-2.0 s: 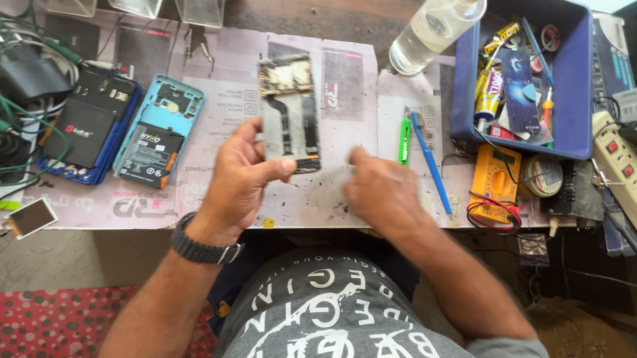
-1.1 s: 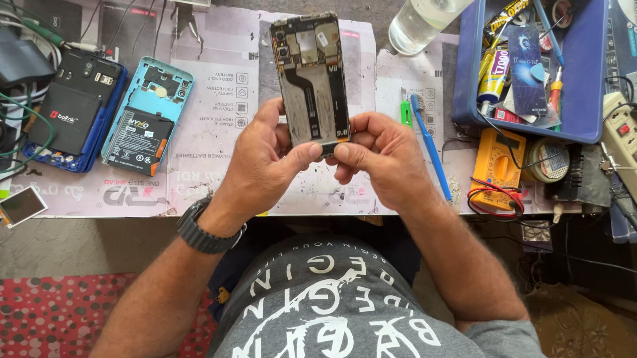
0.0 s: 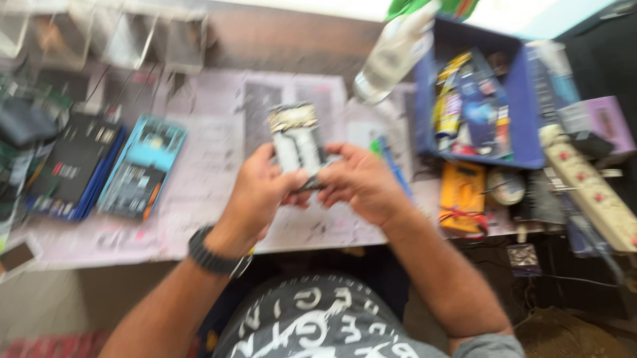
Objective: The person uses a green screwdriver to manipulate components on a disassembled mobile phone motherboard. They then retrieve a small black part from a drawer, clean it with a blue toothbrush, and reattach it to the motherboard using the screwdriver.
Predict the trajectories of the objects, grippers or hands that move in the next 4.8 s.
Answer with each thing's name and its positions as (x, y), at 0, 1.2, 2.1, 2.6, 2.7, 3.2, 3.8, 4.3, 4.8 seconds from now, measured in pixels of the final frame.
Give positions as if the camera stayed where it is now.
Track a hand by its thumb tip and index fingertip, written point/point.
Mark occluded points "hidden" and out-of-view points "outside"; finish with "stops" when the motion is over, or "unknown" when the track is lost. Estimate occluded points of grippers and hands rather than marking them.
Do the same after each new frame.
disassembled phone chassis with motherboard: (298, 145) (300, 167) (307, 166) stops
lime green screwdriver: (365, 173) (365, 173) (401, 174) (358, 192) (357, 192) (365, 183) (376, 170) stops
left hand: (301, 175)/(297, 153) (293, 201)/(272, 173) (304, 203)/(284, 192) (304, 204)/(283, 191) (304, 204)/(283, 191) (304, 203)/(283, 192) (304, 203)/(284, 192) (301, 203)/(278, 196) (303, 204)/(279, 197)
right hand: (328, 173)/(321, 152) (369, 192)/(379, 185) (376, 168)/(381, 149) (351, 184)/(346, 177) (361, 181)/(352, 173) (349, 177)/(372, 131) (355, 193)/(392, 150) (378, 194)/(382, 179) (376, 202)/(372, 177)

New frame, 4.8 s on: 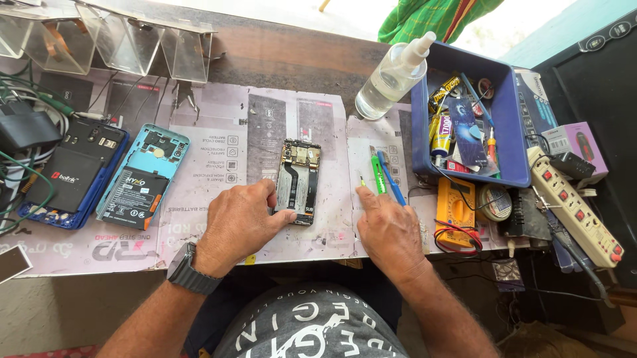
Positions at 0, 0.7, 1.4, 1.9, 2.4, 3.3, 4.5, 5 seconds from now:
lime green screwdriver: (363, 185) (365, 198) (312, 213) (310, 201) (300, 207) (322, 207) (329, 199) (288, 182)
black NYNO phone battery: (133, 198) (133, 198) (133, 198) (133, 198) (133, 198) hidden (221, 182) (207, 195)
left hand: (294, 217)/(270, 210) (292, 215)/(269, 205) (229, 198)/(201, 178) (125, 240)/(128, 192) (109, 201)/(145, 151) (105, 173)/(107, 175) (217, 215)/(215, 209) (72, 217)/(61, 205)
right hand: (364, 215)/(361, 191) (347, 207)/(350, 204) (303, 212)/(303, 205) (299, 210)/(302, 197) (293, 215)/(295, 203) (305, 218)/(306, 207) (312, 212)/(311, 202) (290, 189)/(288, 178)

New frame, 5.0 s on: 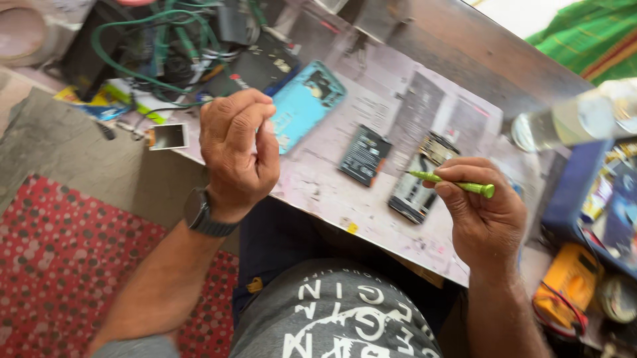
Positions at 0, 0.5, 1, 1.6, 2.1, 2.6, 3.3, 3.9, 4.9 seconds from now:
lime green screwdriver: (451, 182) (333, 125) (318, 116) (325, 113) (408, 121) (465, 161) (483, 185) (490, 189) (499, 203)
left hand: (265, 121)/(271, 108) (235, 113)/(233, 100) (221, 103)/(217, 95) (219, 102)/(215, 92) (246, 102)/(231, 84) (385, 154)/(388, 137) (430, 179)/(428, 175) (438, 184)/(431, 183) (441, 190)/(432, 187)
right hand: (442, 188)/(446, 177) (333, 132)/(347, 101) (318, 123)/(329, 95) (324, 121)/(337, 91) (412, 127)/(439, 101) (471, 165)/(503, 148) (486, 190)/(520, 175) (495, 195)/(526, 181) (504, 210)/(544, 203)

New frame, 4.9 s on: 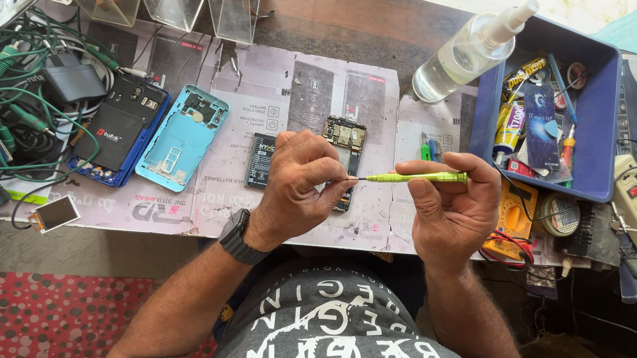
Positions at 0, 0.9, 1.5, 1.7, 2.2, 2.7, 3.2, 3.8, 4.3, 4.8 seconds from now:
lime green screwdriver: (410, 178) (409, 179) (398, 206) (383, 216) (373, 218) (364, 221) (364, 221) (364, 222) (342, 225) (331, 219)
left hand: (354, 182)/(341, 185) (354, 183)/(342, 186) (319, 235)/(320, 208) (319, 243)/(319, 211) (315, 233)/(319, 210) (314, 233)/(318, 211) (314, 234)/(319, 212) (314, 234)/(319, 212) (312, 232)/(318, 213) (309, 226)/(316, 216)
right hand: (417, 183)/(450, 164) (413, 184)/(449, 166) (403, 213)/(435, 189) (386, 224)/(418, 200) (377, 228)/(404, 204) (368, 229)/(389, 210) (367, 228)/(387, 209) (367, 229)/(385, 211) (343, 233)/(355, 217) (343, 224)/(341, 206)

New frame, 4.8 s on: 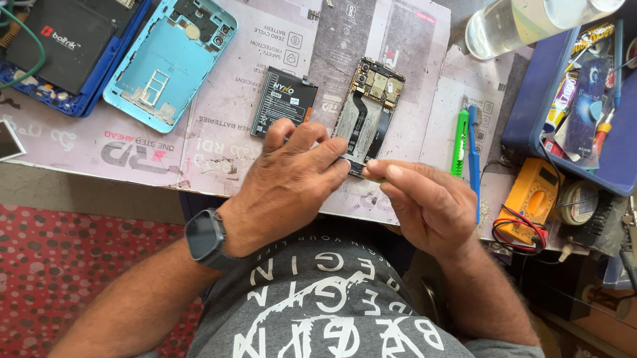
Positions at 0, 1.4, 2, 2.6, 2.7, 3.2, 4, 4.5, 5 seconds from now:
lime green screwdriver: (372, 176) hidden hidden hidden hidden hidden (423, 142) (279, 110) (310, 98)
light blue phone back cover: (170, 60) (170, 60) (170, 60) (170, 60) (170, 60) (170, 60) (170, 60) (170, 60) (189, 41)
left hand: (332, 177)/(342, 166) (338, 160)/(348, 164) (338, 160)/(346, 164) (338, 156)/(344, 163) (337, 159)/(346, 164) (338, 158)/(345, 162) (338, 154)/(339, 160) (173, 119)/(165, 109) (194, 95)/(112, 22)
right hand: (382, 183)/(392, 164) (397, 190)/(400, 174) (384, 178)/(378, 168) (381, 177)/(385, 163) (375, 176)/(389, 157) (375, 175)/(388, 157) (394, 150)/(433, 114) (264, 136)/(267, 77) (293, 123)/(310, 69)

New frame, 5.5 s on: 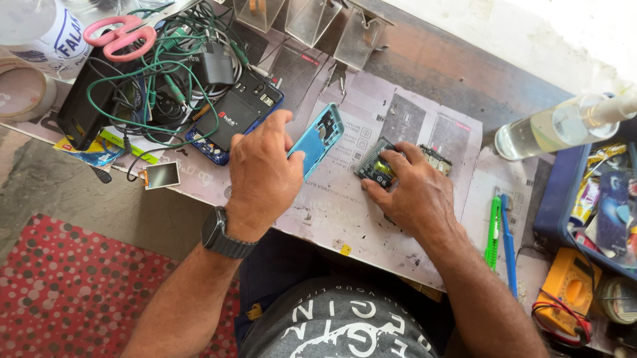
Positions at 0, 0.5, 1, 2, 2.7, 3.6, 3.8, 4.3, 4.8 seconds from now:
lime green screwdriver: (383, 169) (384, 171) (365, 174) (356, 175) (407, 170) (450, 202) (450, 204) (450, 213) (455, 242)
light blue phone back cover: (314, 145) (318, 155) (318, 161) stops
left hand: (301, 153)/(290, 115) (306, 162)/(294, 128) (306, 160)/(298, 148) (299, 170)/(308, 161) (356, 192)/(351, 189) (389, 202)/(379, 203) (391, 204)/(381, 206) (392, 202)/(386, 210) (373, 230)/(385, 225)
right hand: (368, 186)/(386, 154) (365, 189)/(385, 157) (355, 179)/(360, 166) (351, 181)/(364, 159) (410, 167)/(426, 155) (449, 203)/(476, 196) (451, 205)/(477, 198) (443, 215)/(478, 203) (451, 243)/(483, 232)

